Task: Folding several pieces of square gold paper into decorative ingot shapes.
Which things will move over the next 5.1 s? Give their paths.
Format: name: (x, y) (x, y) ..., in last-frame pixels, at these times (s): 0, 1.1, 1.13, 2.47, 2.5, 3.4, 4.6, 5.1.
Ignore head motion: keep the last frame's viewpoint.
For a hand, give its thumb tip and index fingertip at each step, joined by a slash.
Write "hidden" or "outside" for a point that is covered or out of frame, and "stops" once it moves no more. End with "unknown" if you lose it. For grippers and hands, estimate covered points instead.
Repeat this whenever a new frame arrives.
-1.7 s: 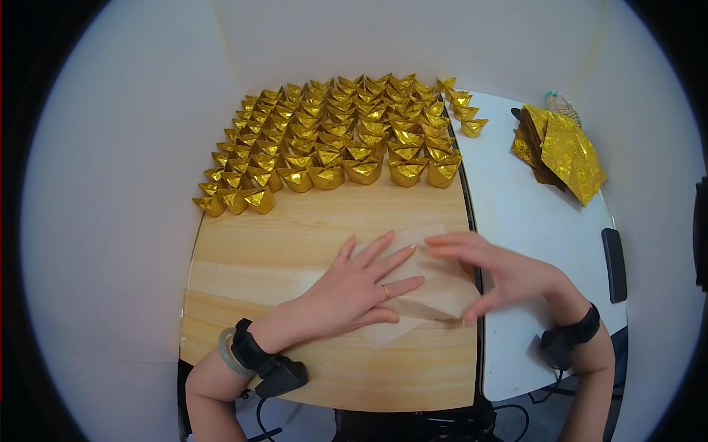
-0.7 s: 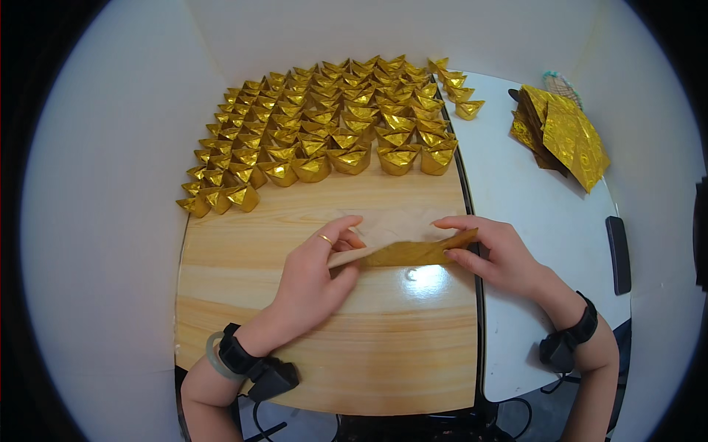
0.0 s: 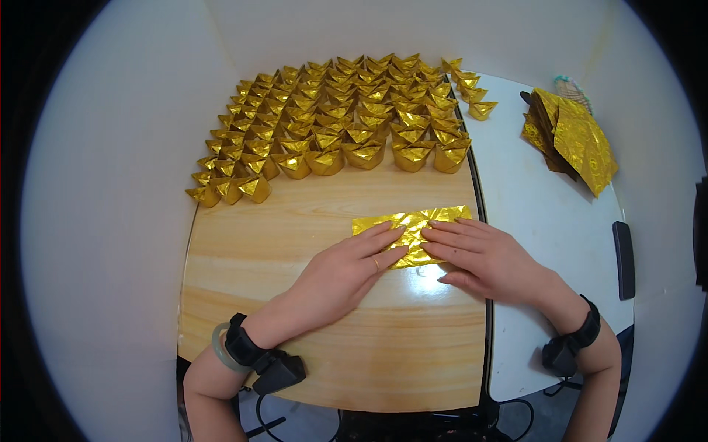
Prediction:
gold foil paper sheet (ingot): (413, 236) (415, 222) (416, 221) (402, 215) (403, 215) (408, 215) (411, 216) (423, 255)
left hand: (381, 273)/(403, 250) (399, 253)/(413, 234) (399, 253)/(414, 233) (361, 190)/(369, 171) (363, 192)/(371, 173) (399, 263)/(414, 260) (400, 254)/(393, 238) (389, 268)/(398, 262)
right hand: (447, 275)/(430, 245) (451, 250)/(437, 234) (451, 251)/(436, 233) (453, 248)/(441, 224) (453, 249)/(441, 224) (457, 241)/(451, 228) (447, 288)/(425, 273) (475, 233)/(455, 212)

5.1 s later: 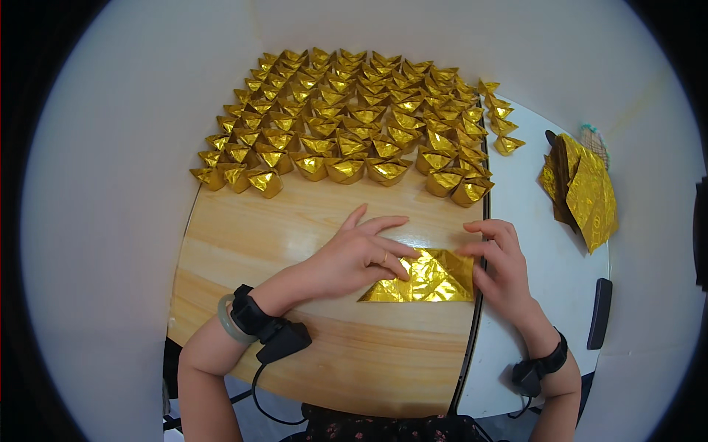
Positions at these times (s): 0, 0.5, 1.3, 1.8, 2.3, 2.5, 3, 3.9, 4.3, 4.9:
left hand: (388, 282)/(398, 278) (391, 282)/(400, 269) (385, 297)/(400, 267) (387, 276)/(399, 272) (387, 288)/(406, 266) (389, 288)/(400, 263) (389, 306)/(405, 282) (396, 264)/(402, 253) (394, 277)/(421, 279) (392, 273)/(420, 276)
right hand: (475, 266)/(462, 244) (464, 298)/(454, 293) (438, 292)/(444, 258) (454, 281)/(450, 273) (455, 287)/(445, 273) (448, 291)/(441, 274) (437, 301)/(437, 282) (444, 278)/(438, 266) (438, 280)/(440, 252) (438, 295)/(442, 260)

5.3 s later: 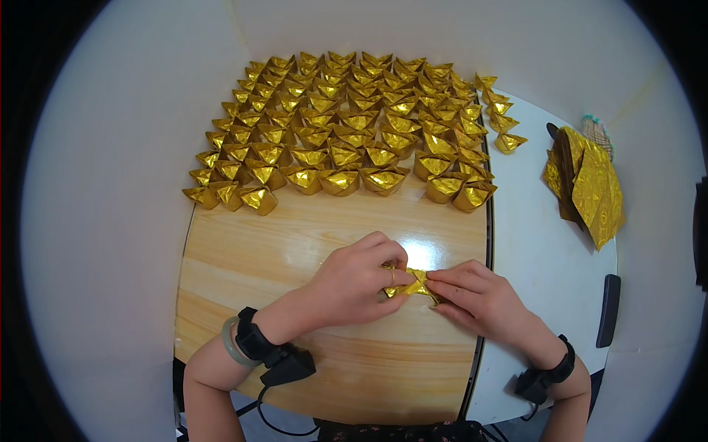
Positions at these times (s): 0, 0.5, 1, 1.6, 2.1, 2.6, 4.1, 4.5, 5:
gold foil paper sheet (ingot): (417, 284) (420, 279) (423, 282) (408, 305) (425, 297) (423, 293) (420, 288) (418, 292) (416, 295)
left hand: (398, 295)/(413, 283) (397, 279)/(403, 270) (406, 296)/(418, 288) (409, 298)/(433, 261) (396, 281)/(407, 281) (400, 285)/(409, 279) (403, 296)/(416, 272) (408, 300)/(414, 277) (409, 304)/(418, 283)
right hand: (438, 309)/(433, 287) (448, 302)/(444, 285) (447, 294)/(447, 278) (440, 305)/(441, 282) (440, 320)/(432, 283) (453, 312)/(439, 302) (440, 303)/(436, 289) (434, 299)/(438, 274) (425, 310)/(435, 278)

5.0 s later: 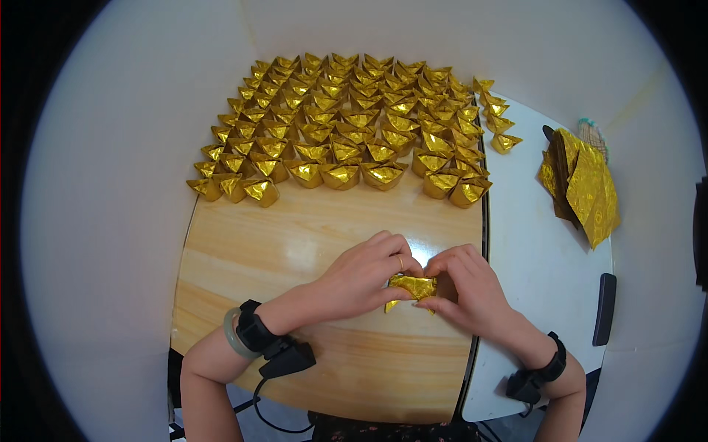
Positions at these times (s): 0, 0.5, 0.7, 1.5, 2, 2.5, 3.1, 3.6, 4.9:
gold foil paper sheet (ingot): (413, 288) (429, 297) (435, 286) (437, 287) (438, 306) (422, 290) (425, 290) (421, 288) (324, 207)
left hand: (406, 297)/(414, 276) (415, 294)/(413, 281) (416, 283)/(414, 271) (407, 272)/(413, 259) (414, 304)/(437, 283) (408, 304)/(416, 288) (404, 304)/(410, 291) (400, 298)/(409, 287) (410, 322)/(420, 313)
right hand: (421, 304)/(431, 272) (431, 289)/(429, 266) (446, 276)/(426, 256) (454, 268)/(439, 273) (444, 275)/(427, 267) (436, 306)/(440, 286) (433, 312)/(445, 291) (432, 309)/(443, 289) (366, 209)/(361, 203)

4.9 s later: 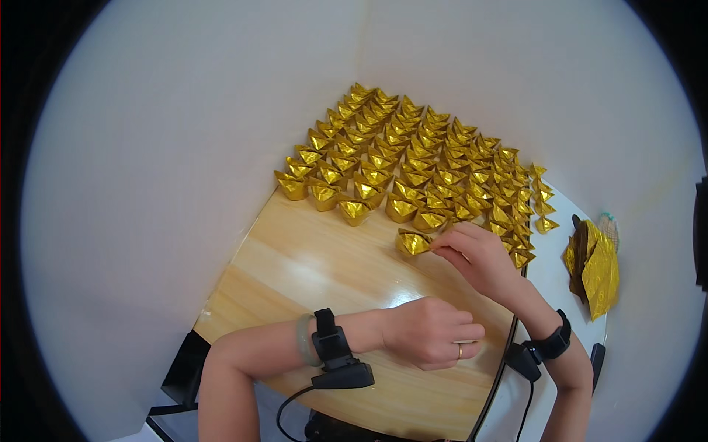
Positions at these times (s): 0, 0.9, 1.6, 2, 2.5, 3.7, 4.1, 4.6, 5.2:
gold foil paper sheet (ingot): (414, 243) (393, 225) stops
gold foil paper sheet: (600, 271) (605, 270) (570, 282) (473, 316) (472, 312) (484, 301) (470, 301) stops
left hand: (455, 353)/(468, 346) (443, 343)/(455, 339) (447, 330)/(468, 329) (438, 340)/(464, 310) (435, 350)/(458, 283) (433, 305)/(458, 271) (433, 322)/(453, 305) (432, 323)/(450, 309) (427, 317)/(442, 312)
right hand: (440, 254)/(438, 248) (573, 274)/(594, 255) (572, 313)/(571, 294) (488, 316)/(517, 278) (451, 352)/(484, 292) (483, 324)/(500, 283) (464, 335)/(469, 306) (477, 334)/(476, 310) (463, 350)/(473, 335)

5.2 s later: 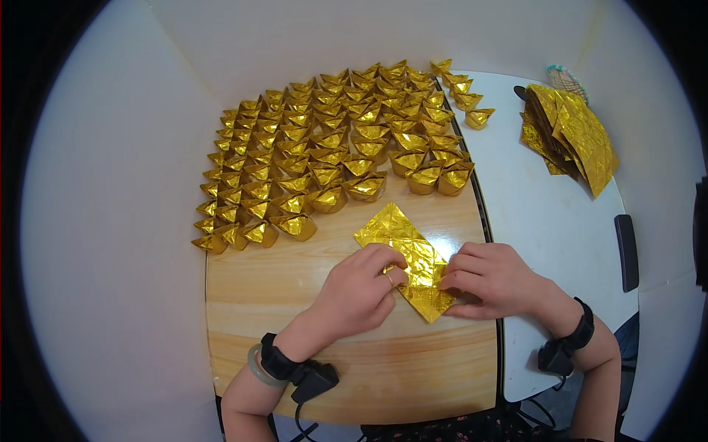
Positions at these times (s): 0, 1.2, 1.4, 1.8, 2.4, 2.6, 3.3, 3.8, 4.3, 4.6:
gold foil paper sheet: (412, 261) (419, 255) (424, 263) (423, 274) (425, 278) (425, 279) (422, 265) (423, 263) (424, 254) (419, 254)
left hand: (392, 290)/(401, 279) (391, 278)/(397, 263) (379, 269)/(396, 262) (392, 282)/(405, 269) (398, 295)/(413, 272) (399, 293)/(408, 265) (402, 293)/(407, 283) (395, 291)/(414, 263) (374, 299)/(389, 280) (365, 295)/(365, 286)
right hand: (449, 307)/(450, 287) (465, 288)/(441, 276) (471, 263)/(448, 234) (453, 293)/(449, 281) (452, 280)/(455, 252) (452, 283)/(456, 255) (458, 272)/(450, 258) (452, 332)/(448, 247) (463, 329)/(458, 242) (461, 327)/(457, 242)

